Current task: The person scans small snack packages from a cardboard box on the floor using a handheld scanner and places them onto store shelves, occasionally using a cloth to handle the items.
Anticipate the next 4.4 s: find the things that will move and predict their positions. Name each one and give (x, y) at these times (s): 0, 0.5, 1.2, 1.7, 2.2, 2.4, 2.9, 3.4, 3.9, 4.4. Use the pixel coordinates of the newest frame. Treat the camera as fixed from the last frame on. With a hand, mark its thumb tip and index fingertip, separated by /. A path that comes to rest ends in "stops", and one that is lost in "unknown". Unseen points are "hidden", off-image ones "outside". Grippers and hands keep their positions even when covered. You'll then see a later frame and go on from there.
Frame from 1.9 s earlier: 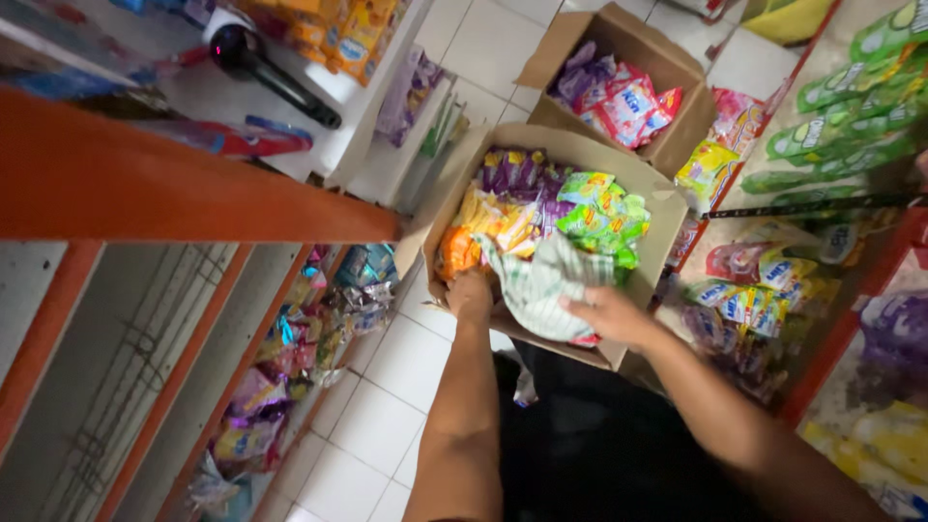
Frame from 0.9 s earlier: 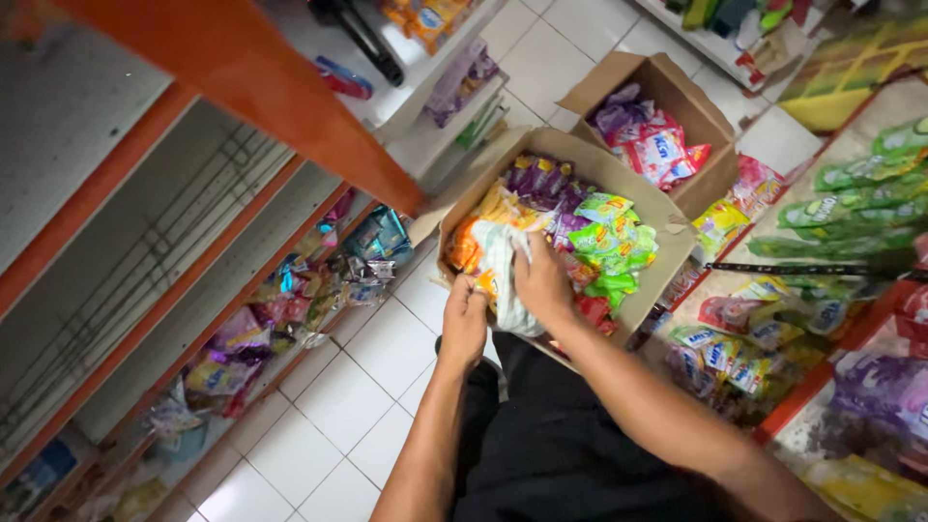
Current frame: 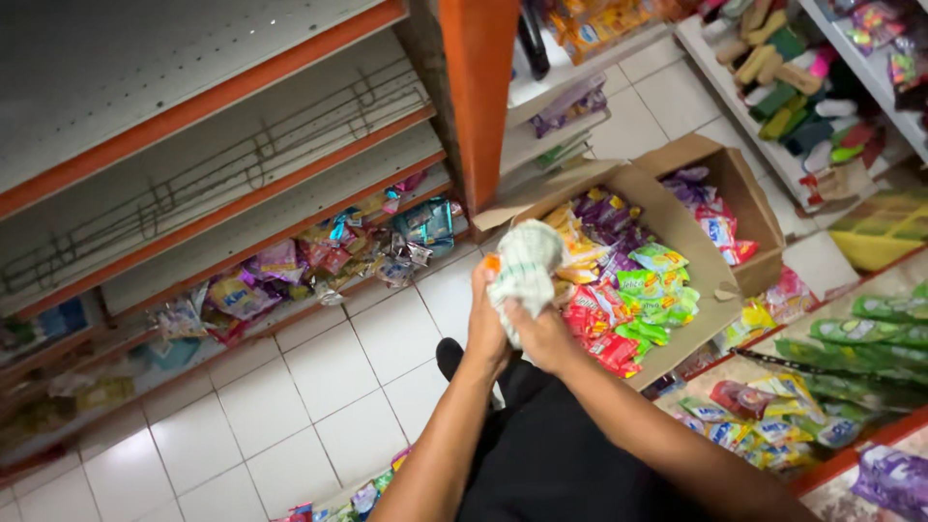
white-green checkered cloth: (525, 273) (500, 275) (620, 337) (605, 301) stops
black handheld barcode scanner: (532, 38) (532, 38) (532, 38) (532, 38) (537, 30) (583, 136) (639, 258) (662, 226) (520, 43) (526, 25)
orange Jelita packet: (493, 265) (446, 273) (424, 283) (419, 301) (516, 204) (517, 209) (577, 197) (577, 199) (519, 236) (515, 170)
left hand: (492, 271)/(502, 256) (429, 275)/(457, 247) (392, 276)/(393, 266) (396, 271)/(411, 268) (487, 179)/(479, 175) (497, 171)/(497, 169) (571, 154)/(617, 174) (574, 150)/(621, 173) (499, 209)/(502, 210) (489, 148)/(485, 146)
right hand: (509, 301)/(503, 275) (493, 306)/(490, 285) (626, 289)/(643, 275) (534, 128)/(548, 115) (536, 51)/(547, 32) (575, 188)/(591, 160) (649, 284)/(653, 258) (661, 244)/(663, 233) (525, 65)/(537, 25) (511, 33)/(522, 17)

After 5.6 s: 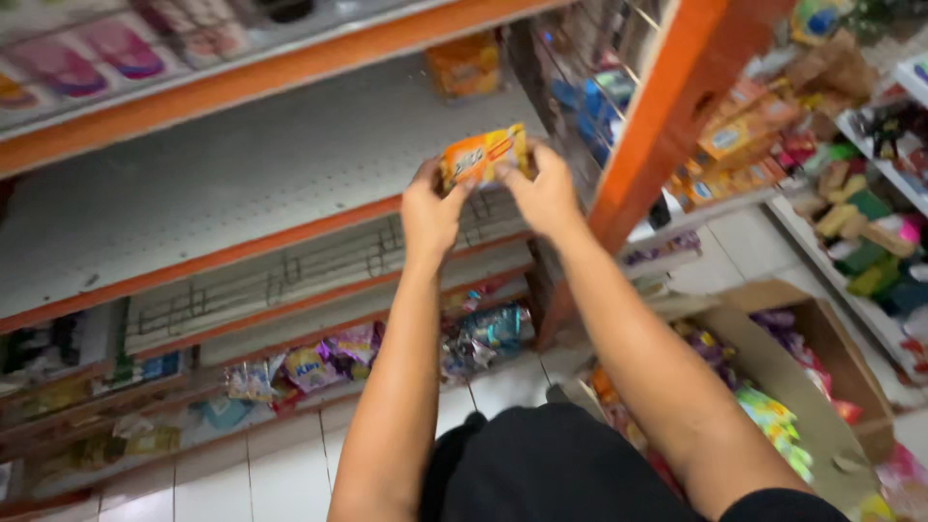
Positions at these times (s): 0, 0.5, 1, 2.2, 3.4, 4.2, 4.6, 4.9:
white-green checkered cloth: (706, 448) (706, 448) (706, 448) (706, 448) (748, 432) (737, 361) (717, 410) (723, 430)
orange Jelita packet: (483, 157) (480, 60) (466, 47) (509, 91) stops
orange Jelita packet: hidden hidden hidden hidden (654, 358) (681, 395) (676, 404) (681, 399)
left hand: (472, 181)/(451, 162) (460, 84)/(453, 62) (459, 63)/(437, 48) (565, 376)/(560, 368) (669, 405)/(657, 388) (693, 409)/(691, 412) (660, 388)/(664, 391) (655, 375)/(655, 380)
right hand: (502, 169)/(511, 150) (498, 78)/(510, 61) (490, 60)/(503, 40) (669, 431)/(668, 428) (738, 442)/(751, 446) (725, 394)/(735, 380) (705, 396)/(686, 387) (711, 392)/(704, 381)

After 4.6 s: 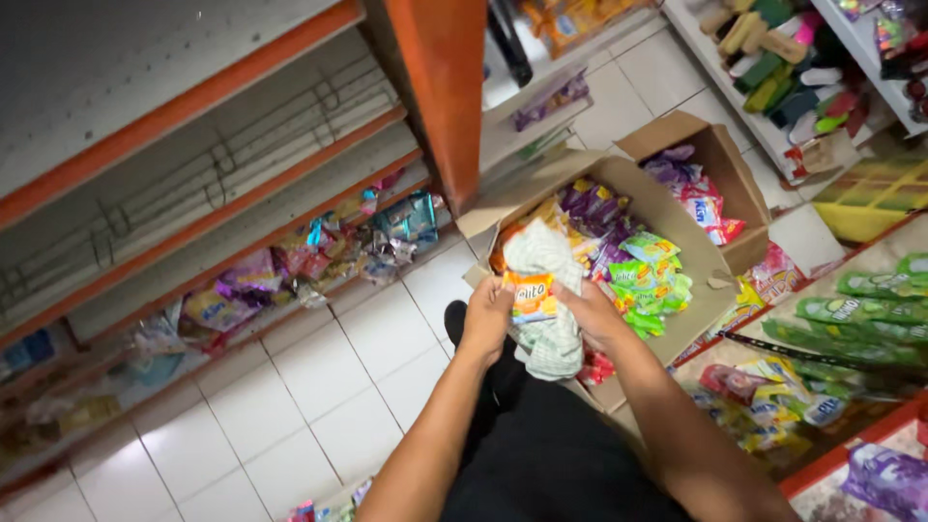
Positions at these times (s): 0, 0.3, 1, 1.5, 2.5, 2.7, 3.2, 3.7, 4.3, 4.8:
white-green checkered cloth: (554, 302) (551, 329) (565, 263) (614, 283) (614, 261) (631, 236) (614, 246) (624, 242) (620, 288) (620, 310)
orange Jelita packet: (529, 296) (529, 293) (539, 294) (547, 294) hidden hidden (541, 262) (524, 260) (503, 258) (510, 245)
left hand: (513, 283)/(518, 285) (501, 276)/(504, 278) (526, 284)/(555, 265) (537, 290)/(556, 276) (518, 261)/(551, 251) (538, 262)/(561, 254) (535, 247)/(530, 254) (540, 254)/(561, 241) (498, 247)/(514, 240) (515, 267)/(506, 239)
right hand: (553, 282)/(541, 275) (554, 281)/(551, 268) (545, 291)/(553, 262) (599, 241)/(597, 221) (545, 311)/(549, 275) (551, 270)/(552, 250) (574, 246)/(566, 225) (564, 273)/(561, 247) (605, 262)/(610, 232) (556, 155)/(565, 147)

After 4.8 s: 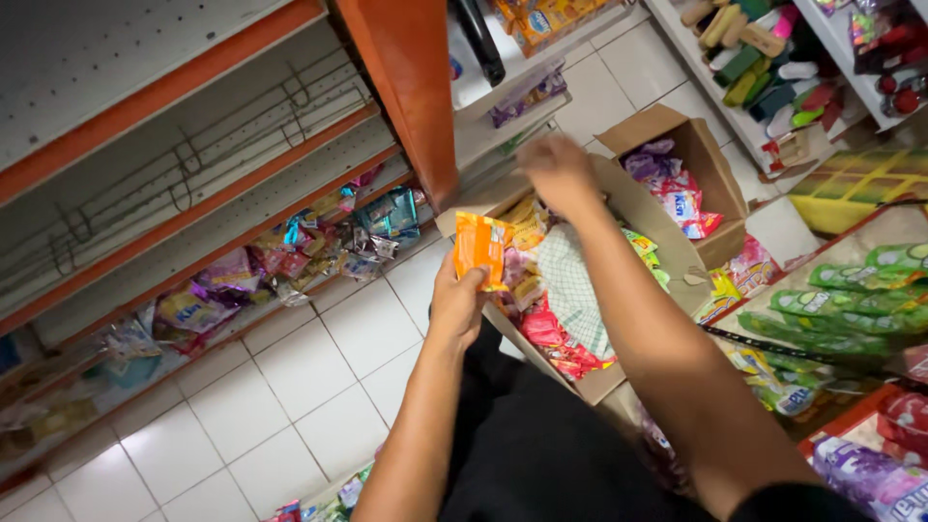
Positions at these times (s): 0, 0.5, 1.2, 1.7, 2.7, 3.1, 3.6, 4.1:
black handheld barcode scanner: (477, 36) (452, 9) (531, 221) (487, 282) (499, 300) (495, 293) (499, 279) (489, 38)
orange Jelita packet: (480, 249) (465, 177) (443, 197) (426, 229) (397, 269) (425, 244) (426, 233) (448, 266)
left hand: (485, 271)/(477, 243) (464, 186)/(464, 164) (423, 207)/(428, 194) (398, 237)/(409, 218) (372, 240)/(419, 235) (386, 234)/(401, 239) (377, 233)/(394, 236) (416, 236)/(442, 237)
right hand: (524, 160)/(533, 151) (447, 66)/(461, 39) (521, 261)/(528, 254) (495, 309)/(494, 284) (511, 339)/(508, 327) (505, 334)/(497, 300) (507, 322)/(502, 297) (489, 85)/(498, 56)

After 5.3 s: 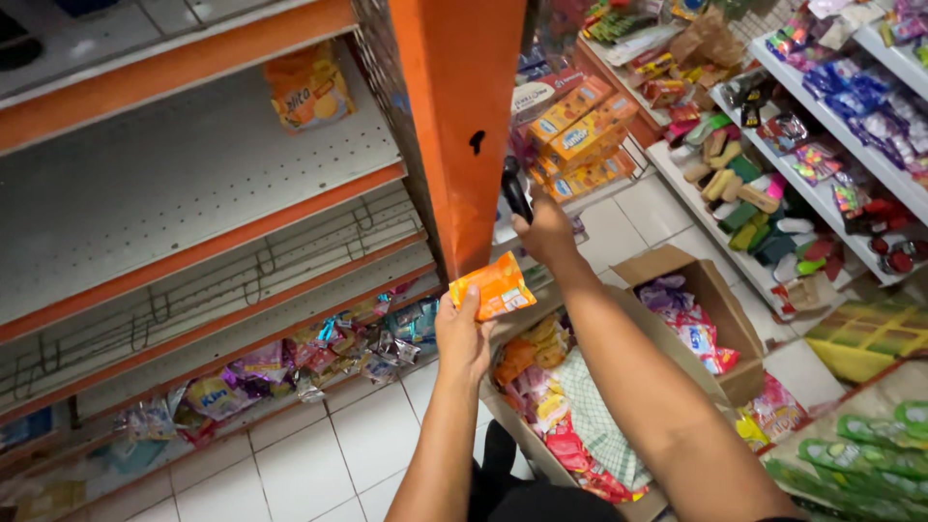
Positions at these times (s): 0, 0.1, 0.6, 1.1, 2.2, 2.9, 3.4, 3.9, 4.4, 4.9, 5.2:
white-green checkered cloth: (597, 421) (597, 421) (597, 421) (597, 421) (597, 421) (597, 421) (597, 421) (597, 421) (597, 421) (671, 362) (688, 319)
black handheld barcode scanner: (516, 188) (512, 188) (507, 175) (517, 169) stops
orange Jelita packet: (492, 289) (492, 287) (481, 288) (461, 305) (299, 139) (295, 96) (283, 107) stops
left hand: (471, 288)/(470, 280) (472, 286)/(471, 278) (460, 290)/(458, 282) (429, 299)/(441, 292) (210, 189)/(222, 179) (216, 122)/(212, 111) (200, 173)/(176, 157) (394, 336)/(397, 336) (507, 393)/(503, 392) (535, 373)/(506, 345) (510, 353)/(501, 351)
right hand: (515, 215)/(533, 181) (515, 222)/(526, 197) (505, 195)/(514, 174) (536, 232)/(543, 227) (265, 170)/(277, 138) (265, 123)/(273, 81) (296, 223)/(313, 208) (533, 402)/(533, 401) (591, 434)/(603, 421) (598, 490)/(610, 508) (605, 480)/(617, 501)

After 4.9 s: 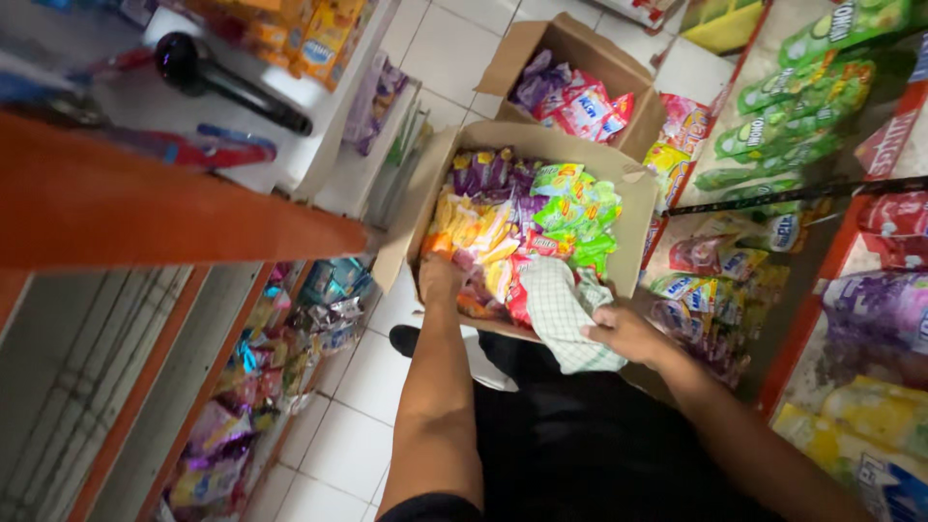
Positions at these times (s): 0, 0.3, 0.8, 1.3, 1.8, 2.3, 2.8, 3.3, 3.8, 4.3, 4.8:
white-green checkered cloth: (566, 312) (566, 307) (550, 327) (551, 287) (536, 289) (543, 277) (526, 325) (539, 327) (541, 309) (535, 323) (525, 328)
orange Jelita packet: (436, 249) (430, 252) (436, 260) (482, 261) (503, 288) (484, 283) (481, 323) (496, 318) (502, 326) (502, 339) (471, 332)
left hand: (472, 264)/(431, 257) (438, 263)/(430, 265) (467, 275)/(438, 265) (491, 270)/(488, 279) (487, 307)/(490, 308) (490, 294)/(477, 278) (498, 310)/(500, 286) (487, 311)/(500, 283) (473, 331)/(494, 296) (481, 338)/(502, 300) (488, 350)/(469, 310)
right hand: (583, 332)/(601, 337) (584, 328)/(603, 334) (576, 342)/(579, 347) (557, 307)/(549, 294) (528, 227)/(511, 222) (533, 287)/(523, 274) (505, 284)/(502, 275) (513, 282)/(501, 266) (516, 257)/(517, 263) (518, 258)/(501, 254) (511, 266)/(496, 257)

